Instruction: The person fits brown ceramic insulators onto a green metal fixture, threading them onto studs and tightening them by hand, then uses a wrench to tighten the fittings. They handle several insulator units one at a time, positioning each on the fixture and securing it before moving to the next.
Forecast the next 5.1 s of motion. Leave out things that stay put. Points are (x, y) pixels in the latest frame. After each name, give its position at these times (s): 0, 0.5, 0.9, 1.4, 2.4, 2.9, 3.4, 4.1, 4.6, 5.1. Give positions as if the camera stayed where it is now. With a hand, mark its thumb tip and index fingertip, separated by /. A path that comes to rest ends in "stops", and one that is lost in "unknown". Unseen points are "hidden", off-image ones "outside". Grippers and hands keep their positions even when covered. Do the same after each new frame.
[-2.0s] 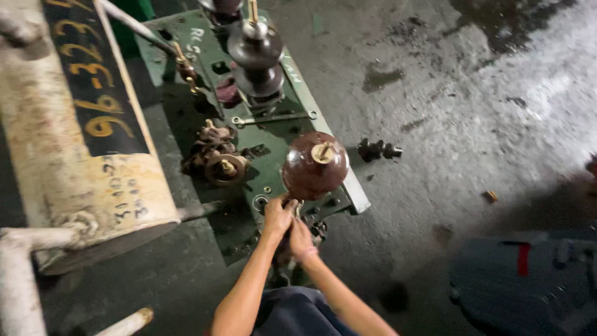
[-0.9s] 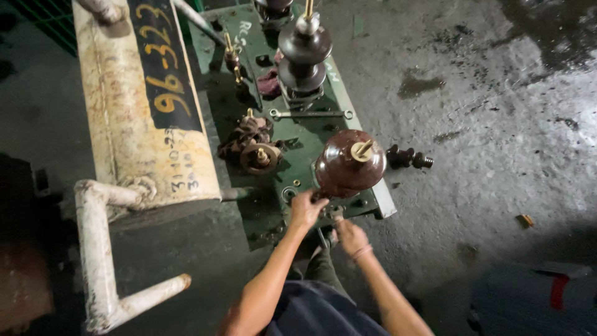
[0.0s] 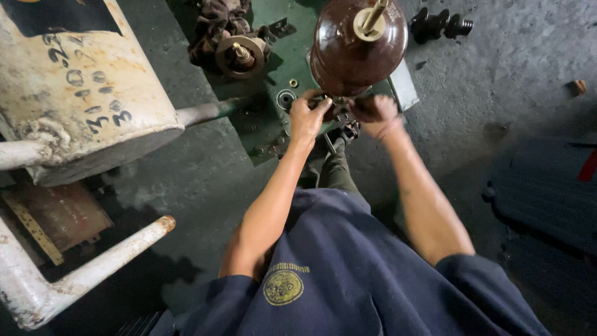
steel open-end wrench: (347, 105) (347, 104) (347, 105) (340, 129) (352, 132) (358, 142) (350, 102) (355, 116) (364, 139) (347, 101)
left hand: (329, 101)/(326, 94) (331, 101)/(324, 93) (331, 102)/(324, 93) (336, 107)/(322, 86) (329, 103)/(312, 84) (336, 101)/(322, 83) (334, 108)/(328, 89) (338, 107)/(320, 91) (336, 99)/(325, 91) (330, 100)/(323, 96)
right hand: (344, 108)/(352, 112) (348, 105)/(360, 114) (349, 124)/(352, 110) (340, 136)/(342, 150) (357, 137)/(359, 152) (362, 144)/(367, 157) (359, 109)/(356, 106) (359, 120)/(364, 130) (366, 140)/(368, 158) (351, 107)/(355, 105)

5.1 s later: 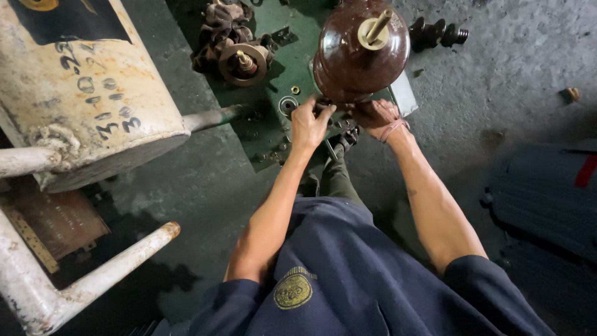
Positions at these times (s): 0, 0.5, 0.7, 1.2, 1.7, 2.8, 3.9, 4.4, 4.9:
steel open-end wrench: (347, 108) (339, 111) (335, 117) (332, 117) (334, 119) (346, 110) (347, 132) (342, 109) (341, 119)
right hand: (351, 114)/(355, 112) (339, 110)/(342, 121) (333, 126)/(332, 135) (330, 126)/(329, 128) (334, 125)/(332, 130) (353, 118)/(352, 114) (354, 137)/(355, 148) (356, 111)/(358, 112) (339, 128)/(338, 136)

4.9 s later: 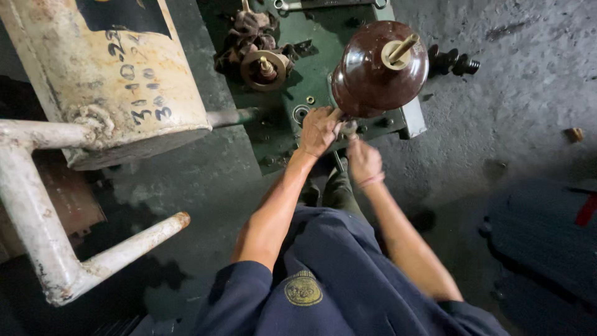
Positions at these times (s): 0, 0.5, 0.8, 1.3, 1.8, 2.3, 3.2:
steel open-end wrench: (351, 133) (347, 125) (340, 129) (345, 129) (348, 127) (350, 125) (335, 146)
left hand: (341, 122)/(342, 111) (340, 121)/(342, 108) (338, 121)/(343, 111) (329, 123)/(333, 113) (322, 120)/(327, 111) (334, 123)/(339, 110) (338, 123)/(331, 105)
right hand: (348, 142)/(346, 149) (358, 130)/(355, 119) (347, 131)/(344, 137) (345, 136)/(342, 132) (348, 126)/(355, 125) (359, 144)/(354, 132) (339, 154)/(337, 164)

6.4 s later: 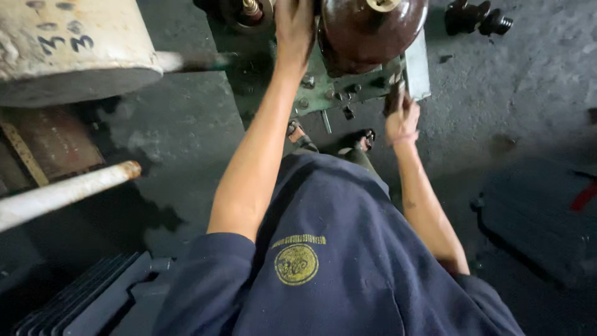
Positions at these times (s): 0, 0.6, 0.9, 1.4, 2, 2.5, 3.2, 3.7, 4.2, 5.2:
steel open-end wrench: (398, 79) (383, 87) (376, 90) (365, 96) (364, 98) (348, 85) (362, 113) (361, 127) (356, 93) (330, 89)
left hand: (313, 3)/(315, 3) (334, 76)/(335, 64) (338, 79)/(339, 70) (348, 76)/(332, 58) (339, 74)/(335, 65) (335, 74)/(335, 67) (345, 75)/(339, 68) (347, 76)/(335, 64) (332, 76)/(331, 65) (324, 78)/(332, 64)
right hand: (397, 82)/(392, 83) (362, 85)/(369, 89) (367, 83)/(373, 81) (369, 109)/(369, 116) (369, 109)/(373, 110) (347, 91)/(348, 94) (366, 115)/(368, 131) (363, 131)/(365, 141) (363, 103)/(368, 105) (333, 96)/(324, 103)

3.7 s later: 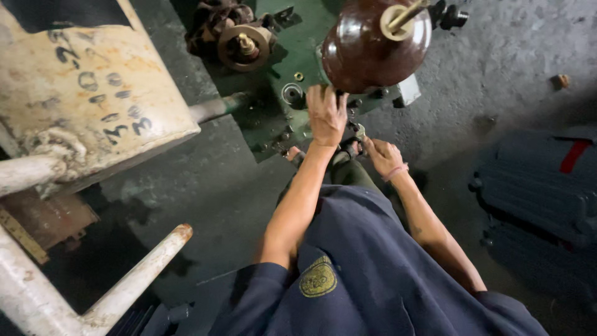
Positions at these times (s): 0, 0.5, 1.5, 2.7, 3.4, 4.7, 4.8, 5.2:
steel open-end wrench: (362, 136) (352, 106) (329, 107) (332, 112) (366, 140) (393, 135) (399, 137) (414, 141)
left hand: (346, 94)/(333, 85) (332, 96)/(330, 86) (326, 99)/(332, 85) (330, 97)/(324, 83) (342, 94)/(331, 86) (339, 85)/(322, 73) (337, 94)/(320, 80) (328, 91)/(309, 81)
right hand: (366, 140)/(368, 149) (361, 115)/(365, 115) (333, 113)/(324, 121) (337, 121)/(334, 123) (370, 144)/(370, 155) (396, 138)/(398, 148) (401, 140)/(402, 150) (415, 144)/(415, 146)

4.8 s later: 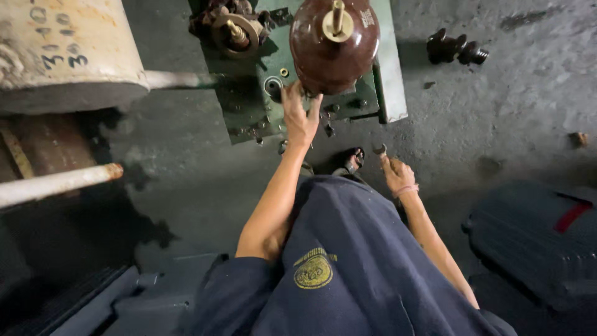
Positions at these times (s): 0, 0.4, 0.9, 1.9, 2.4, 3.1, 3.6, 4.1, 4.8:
steel open-end wrench: (382, 154) (397, 161) (333, 106) (343, 107) (329, 115) (340, 111) (338, 109) (335, 109) (329, 106)
left hand: (319, 96)/(304, 80) (313, 93)/(295, 79) (317, 97)/(309, 80) (320, 112)/(319, 83) (320, 104)/(323, 92) (319, 106)/(323, 85) (319, 103)/(329, 85) (319, 107)/(321, 81) (319, 103)/(324, 85)
right hand: (382, 157)/(384, 167) (396, 164)/(399, 167) (344, 114)/(345, 115) (344, 108)/(344, 102) (327, 123)/(323, 133) (342, 116)/(345, 117) (343, 113)/(350, 114) (339, 113)/(342, 114) (329, 109)/(327, 122)

